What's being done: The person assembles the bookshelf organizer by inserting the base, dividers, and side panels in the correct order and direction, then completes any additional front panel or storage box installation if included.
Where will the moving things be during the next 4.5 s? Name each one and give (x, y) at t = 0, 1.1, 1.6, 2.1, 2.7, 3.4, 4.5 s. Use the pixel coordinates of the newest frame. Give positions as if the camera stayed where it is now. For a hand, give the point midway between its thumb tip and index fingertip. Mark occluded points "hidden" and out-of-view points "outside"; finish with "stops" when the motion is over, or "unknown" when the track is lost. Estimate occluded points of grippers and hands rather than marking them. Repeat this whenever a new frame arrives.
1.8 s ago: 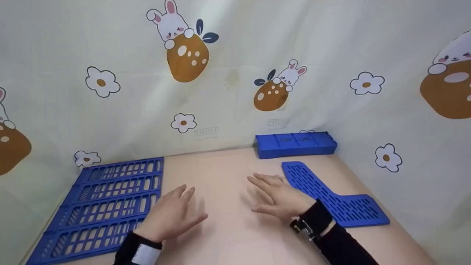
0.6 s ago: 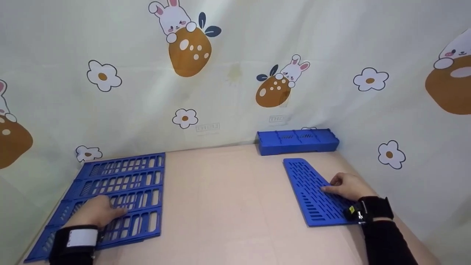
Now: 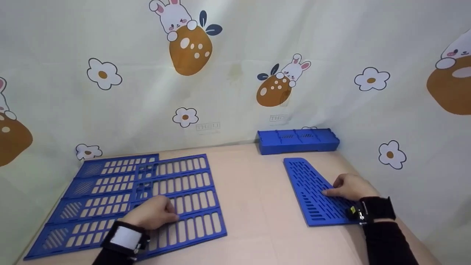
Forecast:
blue slotted base panel: (177, 202) (222, 216) stops
blue L-shaped perforated divider: (318, 194) (318, 191) (310, 168) (273, 145) (269, 148) (262, 149) (204, 157)
left hand: (172, 222) (212, 222) (212, 228) (215, 235) (214, 240) stops
right hand: (327, 194) (325, 193) (315, 164) (286, 149) (281, 150) (283, 155) (250, 167)

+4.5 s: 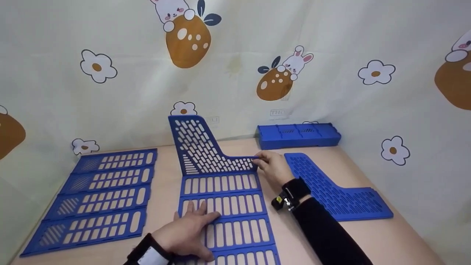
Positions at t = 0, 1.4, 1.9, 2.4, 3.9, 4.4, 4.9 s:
blue L-shaped perforated divider: (202, 153) (190, 117) stops
blue L-shaped perforated divider: (327, 191) (313, 175) (287, 146) (283, 154) (249, 160) (220, 163) (201, 161)
right hand: (250, 162) (314, 165) (299, 146) (295, 152) (297, 167) (270, 172) (253, 175)

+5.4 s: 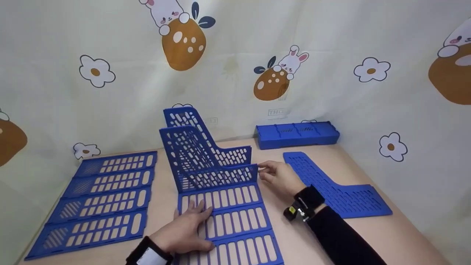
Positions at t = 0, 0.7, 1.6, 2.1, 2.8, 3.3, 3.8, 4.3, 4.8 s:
blue L-shaped perforated divider: (327, 189) (327, 189) (314, 187) (313, 187) (299, 170) (278, 165) (279, 165) (281, 166) (264, 169)
left hand: (211, 229) (211, 239) (204, 237) (205, 239) (204, 240) (204, 239) (204, 240) (204, 240) (200, 233)
right hand: (257, 173) (324, 183) (329, 182) (327, 185) (315, 160) (297, 161) (296, 161) (296, 162) (286, 172)

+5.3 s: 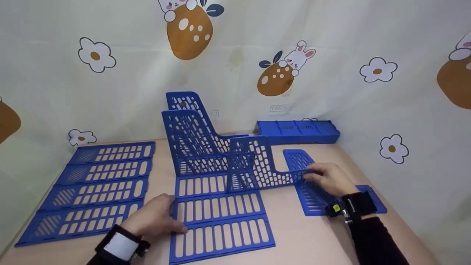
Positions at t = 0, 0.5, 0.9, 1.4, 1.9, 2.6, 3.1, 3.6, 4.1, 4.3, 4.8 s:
blue slotted base panel: (218, 198) (218, 198) (218, 198) (219, 201) (220, 190) (222, 211) stops
blue L-shaped perforated divider: (185, 102) (185, 102) (185, 102) (185, 102) (188, 96) (189, 91) stops
blue L-shaped perforated divider: (196, 146) (196, 146) (196, 146) (196, 146) (188, 115) (189, 109) stops
blue L-shaped perforated divider: (254, 168) (198, 169) (197, 169) (197, 169) (201, 158) (189, 132) stops
blue L-shaped perforated divider: (313, 193) (313, 193) (313, 193) (313, 193) (318, 184) (305, 165) (290, 161) (269, 171) (255, 174) (251, 172) (209, 175)
left hand: (179, 216) (176, 218) (172, 208) (201, 239) (201, 228) (185, 214) (185, 216) (180, 216) (176, 218) stops
right hand: (301, 178) (253, 184) (254, 180) (328, 181) (328, 182) (314, 165) (299, 165) (278, 178) (304, 186) (301, 188) (266, 192)

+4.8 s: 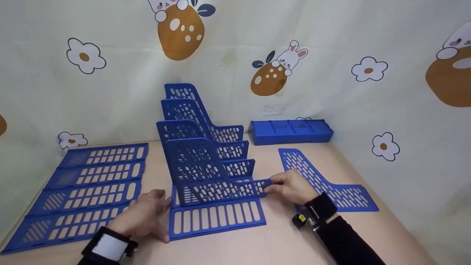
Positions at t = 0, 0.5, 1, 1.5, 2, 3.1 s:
blue L-shaped perforated divider: (318, 184) (318, 184) (318, 184) (307, 184) (290, 170) (290, 184)
left hand: (170, 219) (170, 220) (172, 236) (171, 229) (168, 221) (170, 219)
right hand: (261, 192) (251, 194) (300, 176) (322, 187) (305, 179) (301, 201)

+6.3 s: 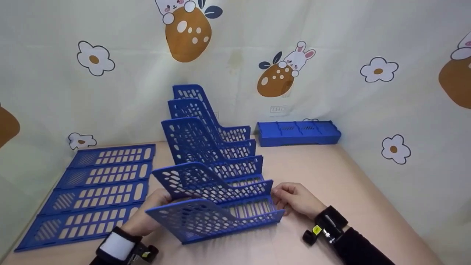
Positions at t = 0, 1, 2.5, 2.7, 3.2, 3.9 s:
blue slotted base panel: (237, 188) (296, 164) (344, 166) (344, 167) (346, 159) (346, 159)
blue back panel with grid and diagonal slots: (97, 188) (97, 188) (168, 196) (176, 202) (179, 202) (180, 197)
blue L-shaped perforated divider: (191, 93) (237, 121) (272, 134) stops
blue L-shaped perforated divider: (190, 110) (237, 141) (279, 158) stops
blue L-shaped perforated divider: (194, 142) (237, 163) (290, 181) (288, 183) (268, 190) (268, 190)
blue L-shaped perforated divider: (202, 183) (241, 192) (305, 202) stops
blue L-shaped perforated divider: (206, 219) (260, 228) (335, 230) (334, 232) stops
right hand: (270, 197) (322, 161) (364, 158) (365, 159) (359, 116) (245, 132)

